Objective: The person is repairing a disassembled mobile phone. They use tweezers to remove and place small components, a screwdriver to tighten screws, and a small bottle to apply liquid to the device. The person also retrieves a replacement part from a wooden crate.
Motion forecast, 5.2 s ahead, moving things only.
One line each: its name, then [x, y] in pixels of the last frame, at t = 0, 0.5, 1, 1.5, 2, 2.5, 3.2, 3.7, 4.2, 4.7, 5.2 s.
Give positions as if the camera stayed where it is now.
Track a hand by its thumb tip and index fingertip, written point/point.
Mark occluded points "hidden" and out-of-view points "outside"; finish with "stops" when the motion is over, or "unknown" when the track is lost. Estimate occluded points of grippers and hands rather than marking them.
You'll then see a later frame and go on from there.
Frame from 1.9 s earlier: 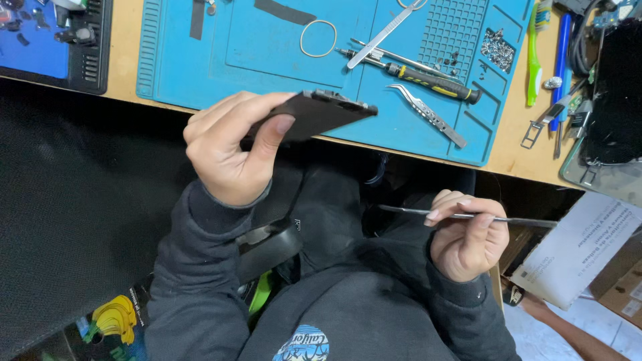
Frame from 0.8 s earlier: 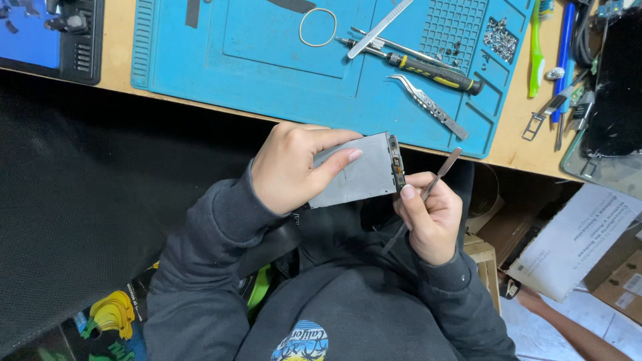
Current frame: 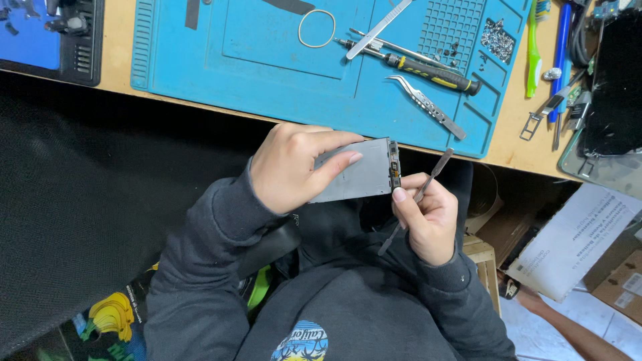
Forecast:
gray phone mid-frame: [346, 170] [357, 184] [356, 154] [357, 154] [355, 155] [361, 159] [369, 163] [348, 91] [352, 91] [345, 95] [339, 96]
metal pry spudger: [416, 201] [462, 215] [470, 222] [470, 248] [464, 269] [483, 262] [471, 233] [497, 201] [487, 177] [460, 166] [447, 176]
left hand: [354, 153]/[364, 142] [361, 211]/[376, 201] [379, 216]/[376, 204] [379, 216]/[376, 206] [374, 224]/[377, 207] [378, 218]/[375, 205] [364, 203]/[379, 192] [364, 129]/[363, 124] [367, 136]/[360, 115] [387, 145]/[376, 106] [376, 154]/[372, 114]
right hand: [399, 190]/[392, 183] [429, 217]/[430, 186] [425, 227]/[451, 175] [395, 235]/[416, 212] [395, 231]/[413, 228] [404, 239]/[428, 225] [414, 233]/[426, 212] [509, 194]/[464, 182] [492, 181]/[490, 171] [468, 167]/[487, 175] [457, 177]/[474, 186]

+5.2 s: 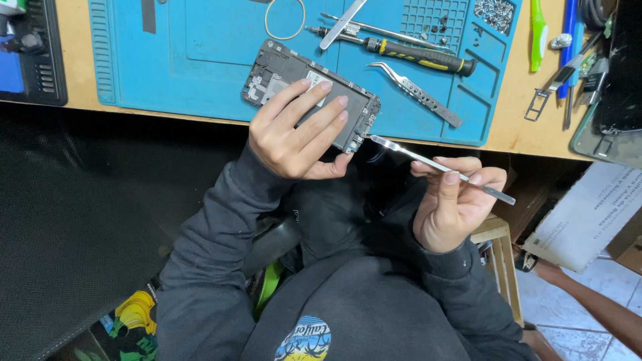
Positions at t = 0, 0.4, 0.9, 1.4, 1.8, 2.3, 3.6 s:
metal pry spudger: [441, 168] [427, 171] [422, 168] [419, 175] [424, 177] [430, 177] [435, 174]
left hand: [357, 157]/[350, 113] [370, 154]/[345, 116] [371, 148]/[346, 117] [368, 148]/[346, 118] [369, 148]/[346, 118] [370, 148]/[345, 115] [360, 159]/[333, 125]
right hand: [452, 170]/[472, 178] [442, 177]/[458, 181] [439, 176]/[451, 180] [436, 182]/[445, 191] [437, 182]/[451, 192] [439, 180]/[455, 189] [434, 175]/[462, 181]

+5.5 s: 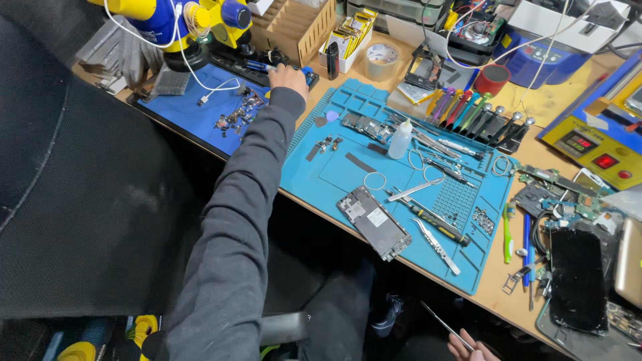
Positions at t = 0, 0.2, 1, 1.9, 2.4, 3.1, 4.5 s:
gray phone mid-frame: [374, 223] [374, 223] [374, 223] [374, 223] [374, 223] [374, 223] [389, 230]
metal pry spudger: hidden [467, 345] outside outside outside outside [470, 332]
blue utility knife: [299, 73] [304, 73] [324, 75] outside hidden hidden hidden
left hand: [309, 88]/[297, 83] [310, 82]/[296, 81] [316, 79]/[330, 89] outside outside outside [413, 272]/[413, 238]

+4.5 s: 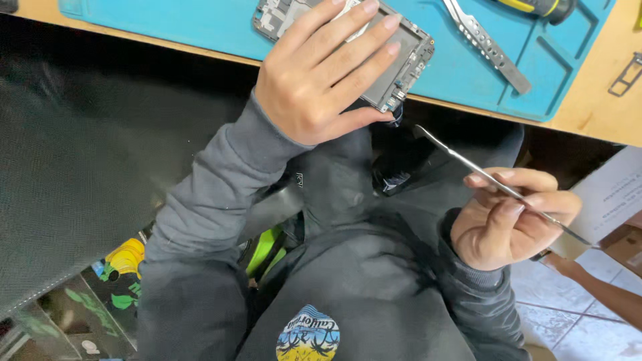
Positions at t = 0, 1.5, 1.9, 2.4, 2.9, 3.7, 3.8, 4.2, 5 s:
gray phone mid-frame: [343, 42] [347, 44] [346, 37] [348, 38] [327, 43] [356, 73] [356, 74] [355, 74] [346, 62]
metal pry spudger: [502, 187] [489, 146] [486, 152] [482, 182] [504, 177] [480, 159] [476, 155] [478, 151] [490, 181]
left hand: [404, 120]/[396, 47] [411, 110]/[408, 68] [410, 106]/[408, 79] [417, 107]/[404, 83] [398, 131]/[384, 96] [370, 140]/[354, 90] [365, 138]/[352, 90] [364, 129]/[347, 92] [402, 138]/[382, 107]
right hand: [525, 205]/[526, 203] [508, 157]/[526, 169] [500, 164]/[519, 177] [505, 193]/[527, 207] [511, 183]/[541, 196] [545, 216]/[510, 168] [546, 218]/[516, 171] [540, 201]/[514, 156] [500, 197]/[508, 195]

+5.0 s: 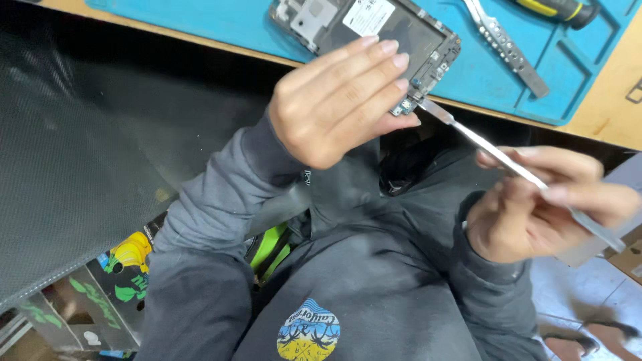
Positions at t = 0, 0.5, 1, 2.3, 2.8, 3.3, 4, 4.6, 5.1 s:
gray phone mid-frame: [366, 38] [353, 22] [342, 24] [357, 18] [357, 23] [360, 23] [297, 175] [371, 287] [399, 301]
metal pry spudger: [514, 167] [478, 141] [466, 140] [483, 143] [500, 157] [503, 165] [527, 213] [489, 273] [462, 303]
left hand: [421, 120]/[403, 86] [417, 110]/[402, 85] [409, 114]/[396, 84] [405, 110]/[400, 104] [408, 116]/[406, 117] [414, 120]/[407, 114] [271, 197]/[270, 201] [420, 270]/[419, 240] [432, 307]/[444, 272]
right hand: [525, 182]/[532, 183] [496, 156]/[501, 141] [475, 154]/[474, 134] [492, 155]/[505, 152] [514, 168]/[526, 163] [514, 175]/[526, 170] [515, 218]/[487, 205] [468, 277]/[466, 244] [434, 296]/[426, 305]

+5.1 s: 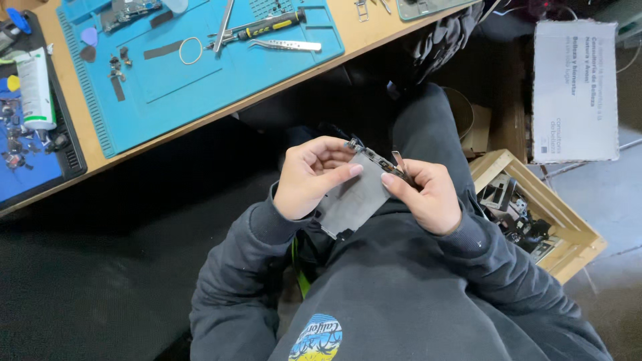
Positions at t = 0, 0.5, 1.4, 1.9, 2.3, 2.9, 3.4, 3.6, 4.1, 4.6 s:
gray phone mid-frame: [357, 191] [366, 216] [371, 241] [385, 252] [386, 254] [383, 265] [383, 263] [383, 262] [382, 261] [361, 239]
metal pry spudger: [403, 168] [437, 166] [429, 224] [449, 261] [458, 262] [458, 262] [460, 259] [460, 259] [460, 254] [443, 225]
left hand: [360, 165]/[354, 144] [374, 179]/[376, 159] [390, 217]/[398, 195] [399, 236]/[408, 214] [398, 247]/[408, 232] [398, 243]/[407, 230] [397, 240]/[407, 229] [398, 238]/[406, 228] [397, 236]/[405, 228] [378, 208]/[384, 195]
right hand: [383, 177]/[389, 191] [429, 167]/[407, 174] [405, 212]/[400, 207] [424, 240]/[413, 234] [426, 246]/[419, 252] [433, 246]/[423, 252] [435, 244]/[420, 245] [430, 239]/[420, 245] [433, 244]/[420, 241] [414, 222]/[403, 214]

